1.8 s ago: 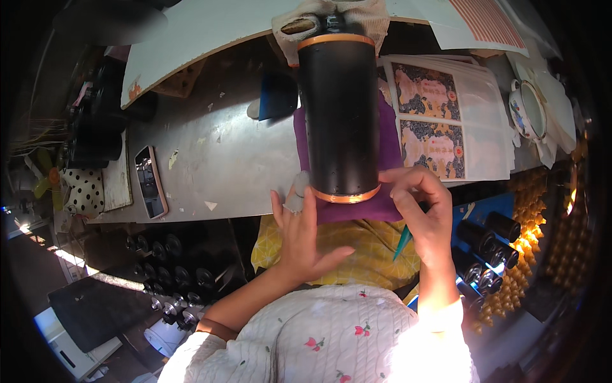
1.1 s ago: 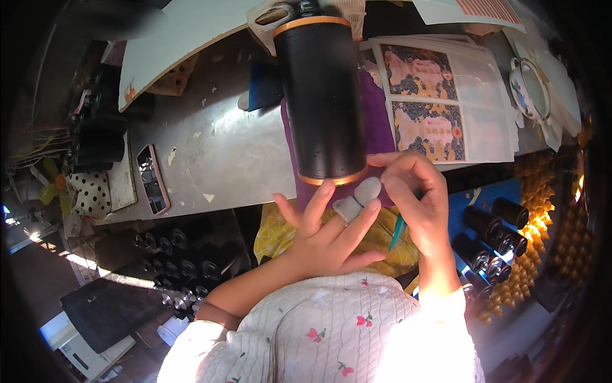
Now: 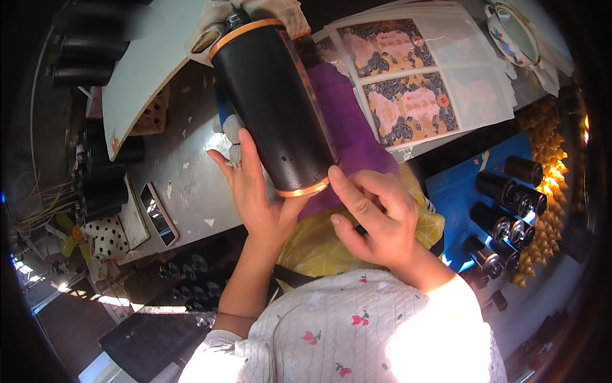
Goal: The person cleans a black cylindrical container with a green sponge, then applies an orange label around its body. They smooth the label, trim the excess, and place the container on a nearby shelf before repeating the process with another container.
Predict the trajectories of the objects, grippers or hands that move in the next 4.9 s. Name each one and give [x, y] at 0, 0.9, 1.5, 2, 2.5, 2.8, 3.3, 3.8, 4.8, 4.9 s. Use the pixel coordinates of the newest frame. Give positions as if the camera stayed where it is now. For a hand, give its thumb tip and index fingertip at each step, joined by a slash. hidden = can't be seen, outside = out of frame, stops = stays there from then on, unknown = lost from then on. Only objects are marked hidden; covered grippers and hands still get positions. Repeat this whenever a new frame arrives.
teal squeegee: [362, 229] [364, 228] [364, 227] [375, 224] [372, 223] [371, 223] [371, 222] [365, 228] [368, 228] [374, 226]
left hand: [322, 180]/[239, 127] [320, 176]/[239, 127] [321, 177]/[238, 127] [321, 176]/[239, 128] [323, 180]/[240, 130] [339, 224]/[267, 180] [350, 227]/[283, 187] [351, 223]/[311, 184] [348, 219]/[337, 184] [347, 219]/[324, 184]
right hand: [343, 213]/[334, 173] [341, 216]/[331, 180] [341, 215]/[337, 174] [337, 220]/[321, 198] [340, 208]/[330, 169] [349, 207]/[344, 155] [351, 206]/[345, 156] [350, 207]/[342, 157] [348, 209]/[339, 166] [358, 203]/[356, 156]

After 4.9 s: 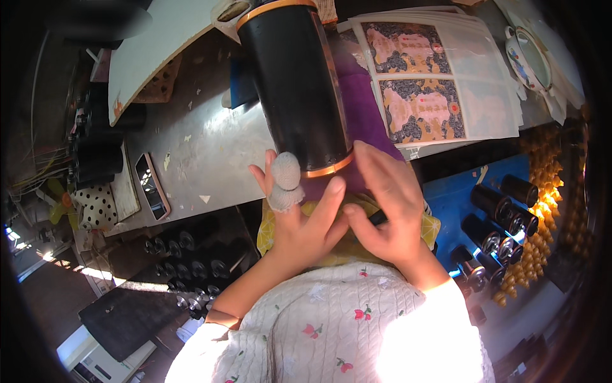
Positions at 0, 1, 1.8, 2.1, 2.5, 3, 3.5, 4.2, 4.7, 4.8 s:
black bottle with copper bands: [295, 86] [295, 87] [292, 89] [289, 89] [286, 92] [291, 88] [287, 93] [292, 97] [309, 136] [330, 140]
teal squeegee: [377, 218] hidden [369, 164] [366, 164] [366, 164] [369, 162] [368, 166] [391, 149] [295, 108] [348, 165]
left hand: [346, 211]/[330, 172] [323, 167]/[296, 108] [334, 167]/[253, 97] [317, 167]/[249, 102] [312, 165]/[249, 110] [328, 167]/[259, 98] [320, 168]/[250, 101] [314, 183]/[241, 98] [300, 136]/[227, 57] [327, 181]/[249, 55]
right hand: [363, 194]/[367, 147] [367, 212]/[345, 166] [364, 162]/[381, 133] [362, 162]/[378, 134] [363, 162]/[379, 134] [365, 161]/[379, 132] [365, 162]/[379, 133] [381, 154]/[396, 126] [297, 49]/outside [347, 111]/[347, 58]

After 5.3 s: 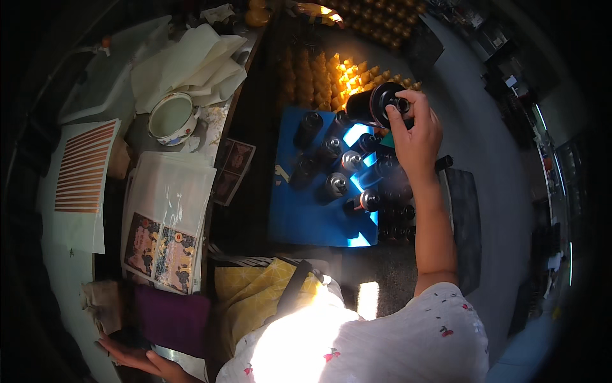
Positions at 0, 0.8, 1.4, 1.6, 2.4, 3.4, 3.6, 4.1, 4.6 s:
black bottle without bands: outside outside outside outside [157, 296] [165, 314] [165, 315] [164, 314] hidden
teal squeegee: [388, 141] hidden hidden hidden [193, 307] [189, 190] [185, 191] [166, 205] [161, 189]
ornate orange and black decal label: [142, 244] [142, 244] [142, 244] [142, 244] [142, 244] [142, 244] [142, 244] [138, 236] [141, 227]
left hand: [150, 348]/[101, 340] [153, 339]/[114, 359] unknown
right hand: [390, 111]/[400, 100] [350, 89]/[356, 80] [230, 111]/[231, 90] [196, 147]/[194, 120] [170, 310]/[141, 280] [166, 179]/[169, 148] [161, 184]/[165, 151] [150, 212]/[136, 184] [146, 202]/[138, 188]

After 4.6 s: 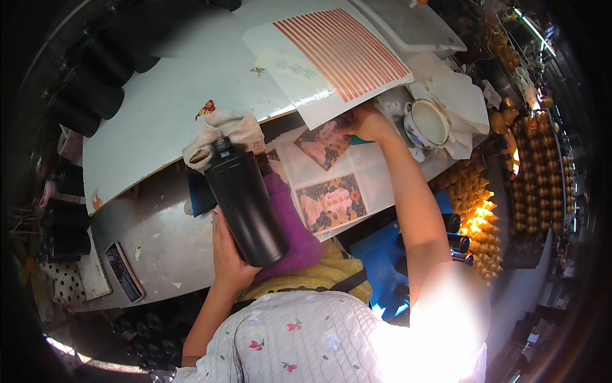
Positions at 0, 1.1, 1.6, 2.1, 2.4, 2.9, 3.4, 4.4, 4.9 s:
black bottle without bands: hidden [239, 215] [239, 214] [242, 211] [242, 208] [236, 205] [237, 204] [249, 205] [250, 205]
teal squeegee: [360, 140] [373, 169] [374, 240] [357, 289] [301, 235] [287, 215] [285, 208] hidden hidden
ornate orange and black decal label: [325, 142] [333, 146] [328, 223] [291, 274] [245, 254] [245, 222] [251, 221] [251, 216] [251, 214]
right hand: [339, 129]/[343, 112] [363, 141]/[358, 130] [373, 198]/[351, 190] [360, 256]/[327, 263] [271, 195]/[243, 190] [264, 181]/[238, 158] [267, 193]/[241, 176] [276, 220]/[262, 182] [268, 231]/[260, 177]

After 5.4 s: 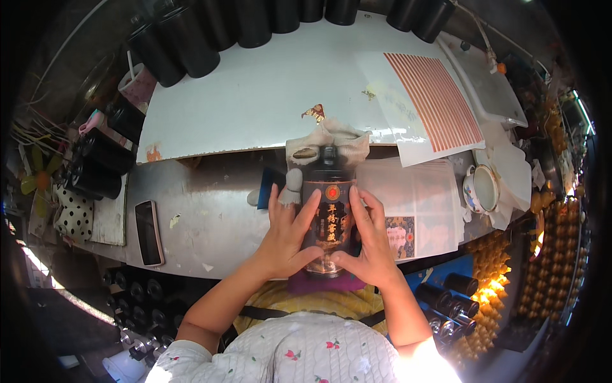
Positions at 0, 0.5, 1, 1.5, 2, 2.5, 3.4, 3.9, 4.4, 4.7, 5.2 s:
teal squeegee: hidden hidden hidden hidden hidden [363, 268] [370, 269] [373, 269] [372, 264] [369, 252] [364, 232]
left hand: [325, 251]/[316, 192] [310, 249]/[296, 189] [304, 250]/[292, 204] [306, 259]/[292, 210] [315, 245]/[303, 192] [323, 237]/[301, 177] [331, 266]/[301, 200] [317, 261]/[295, 202] [320, 265]/[293, 201] [321, 262]/[294, 196] [325, 249]/[300, 180]
right hand: [330, 255]/[353, 188] [340, 260]/[361, 188] [346, 258]/[360, 196] [343, 264]/[359, 199] [339, 260]/[352, 190] [337, 254]/[355, 181] [345, 204]/[331, 190] [340, 257]/[342, 193] [342, 230]/[339, 191] [344, 209]/[337, 186] [350, 183]/[334, 189]

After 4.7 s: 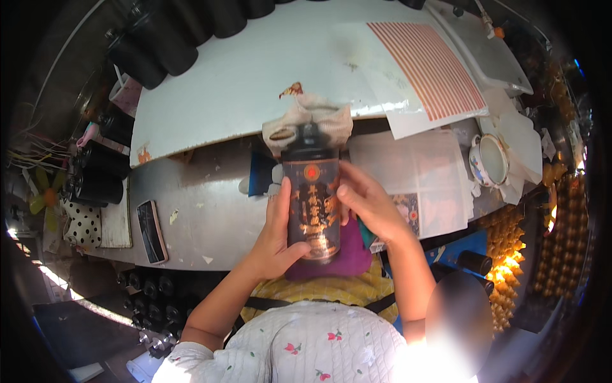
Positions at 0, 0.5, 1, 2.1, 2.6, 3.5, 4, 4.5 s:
teal squeegee: [366, 233] [359, 212] [361, 215] [347, 259] [350, 271] [347, 272] [401, 205] [313, 148]
left hand: [313, 246]/[281, 180] [317, 232]/[285, 162] [312, 230]/[282, 157] [300, 218]/[277, 157] [290, 231]/[280, 177] [282, 201]/[281, 166] [293, 235]/[286, 193] [305, 253]/[275, 201]
right hand: [334, 189]/[328, 165] [337, 161]/[325, 168] [341, 158]/[327, 166] [330, 226]/[346, 165] [334, 236]/[354, 178] [332, 234]/[347, 174] [418, 190]/[406, 177] [320, 161]/[298, 136]

